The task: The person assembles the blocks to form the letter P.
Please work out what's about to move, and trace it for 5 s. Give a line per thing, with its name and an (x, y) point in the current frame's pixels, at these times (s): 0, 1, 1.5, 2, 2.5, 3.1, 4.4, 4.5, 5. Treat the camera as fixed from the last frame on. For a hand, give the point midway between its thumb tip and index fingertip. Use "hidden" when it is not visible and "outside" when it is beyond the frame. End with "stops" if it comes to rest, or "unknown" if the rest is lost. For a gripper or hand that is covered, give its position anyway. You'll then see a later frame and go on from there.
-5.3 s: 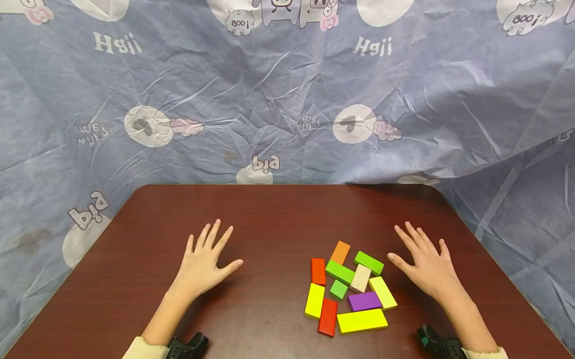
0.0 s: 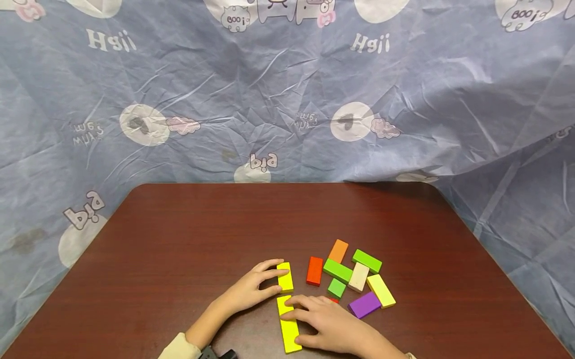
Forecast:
short bright yellow block: (285, 276) (285, 277) (285, 278) (286, 278) (306, 279) stops
long bright yellow block: (289, 324) (288, 319) (288, 319) (289, 319) (309, 321) stops
orange-red block: (314, 271) (314, 271) (314, 271) (314, 268) (311, 253) (305, 255) stops
orange block: (339, 251) (339, 251) (339, 251) (339, 251) (339, 251) (339, 251) (337, 244) (330, 244) (321, 240)
left hand: (292, 280) (292, 282) (294, 286) (293, 316) (312, 314) (313, 313) (321, 314) stops
right hand: (294, 329) (291, 323) (316, 282) (317, 281) (316, 266) (313, 267) (335, 255) (332, 255) (326, 253)

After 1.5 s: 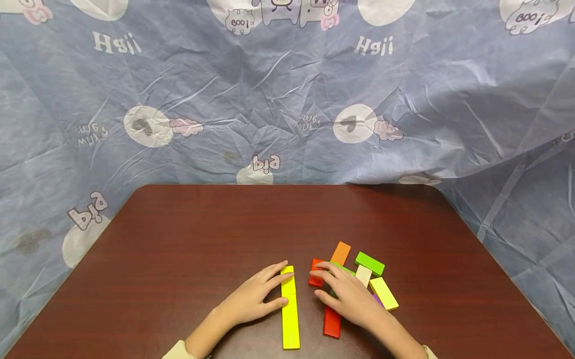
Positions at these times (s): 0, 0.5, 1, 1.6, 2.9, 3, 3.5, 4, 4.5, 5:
short bright yellow block: (287, 280) (289, 280) (309, 282) stops
long bright yellow block: (290, 321) (292, 321) (312, 323) stops
orange-red block: (317, 272) (316, 270) (314, 255) (308, 257) stops
orange block: (341, 253) (341, 253) (341, 253) (341, 253) (340, 246) (333, 246) (324, 242) (315, 230) (305, 236) (305, 236)
left hand: (297, 288) (296, 318) (315, 317) (315, 316) (324, 317) stops
right hand: (318, 285) (320, 283) (319, 268) (315, 270) (338, 257) (335, 257) (329, 255) (320, 240) (312, 246) (317, 247)

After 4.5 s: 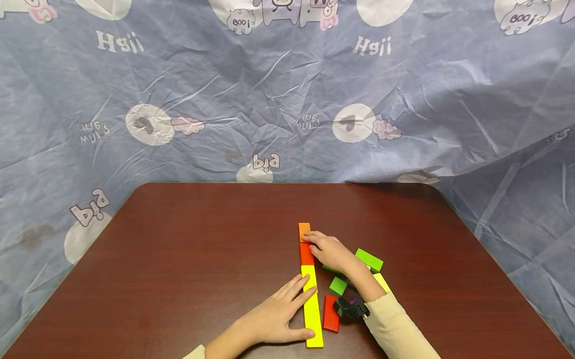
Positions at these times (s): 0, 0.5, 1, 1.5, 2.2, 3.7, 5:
lime green rectangular block: (331, 267) (331, 267) (331, 267) (335, 260) (330, 231) (302, 215) (303, 215)
right hand: (312, 242) (316, 243) (341, 261) (345, 269) (337, 238) (311, 226) (372, 260)

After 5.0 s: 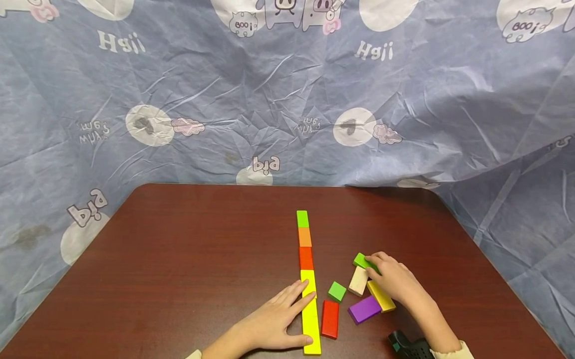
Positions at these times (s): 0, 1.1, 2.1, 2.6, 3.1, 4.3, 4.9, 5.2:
lime green rectangular block: (366, 263) (351, 248) (318, 216) stops
cream wooden block: (358, 281) (358, 281) (358, 281) (358, 281) (358, 281) (351, 270) (355, 249) (350, 228)
right hand: (372, 265) (353, 255) (323, 223) (323, 222) (343, 229) (355, 277) (366, 252) (361, 231)

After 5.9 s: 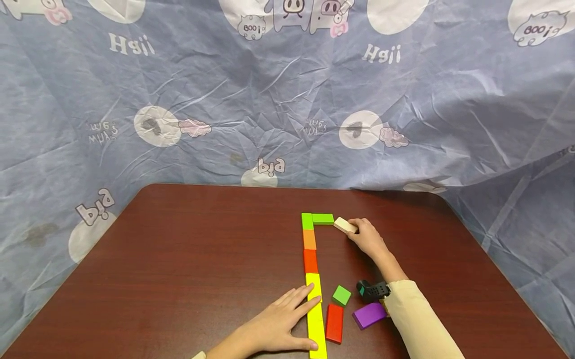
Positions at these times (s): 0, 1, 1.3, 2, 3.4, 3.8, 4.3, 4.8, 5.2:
pale yellow block: hidden (386, 298) (384, 292) (370, 257) (363, 244) stops
purple block: (369, 315) (369, 315) (369, 315) (369, 315) (369, 315) (360, 296) (363, 277) (360, 267) (363, 265)
right hand: (356, 227) (389, 290) (389, 288) (377, 253) (376, 252) (367, 294) (372, 278) (368, 270) (369, 269)

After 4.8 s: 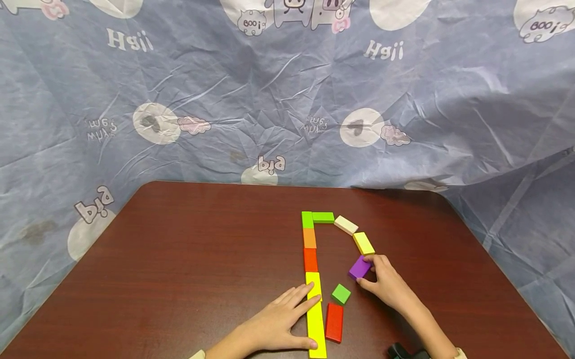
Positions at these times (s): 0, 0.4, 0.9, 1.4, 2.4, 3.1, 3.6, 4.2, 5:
small green square block: (341, 294) (341, 294) (341, 294) (347, 295) hidden (366, 322) stops
red block: (334, 323) (334, 323) (334, 323) (334, 323) (334, 317) (343, 280) stops
right hand: (368, 270) (370, 269) (356, 282) (354, 299) (342, 324) (348, 283) (353, 279) (375, 264) (365, 266)

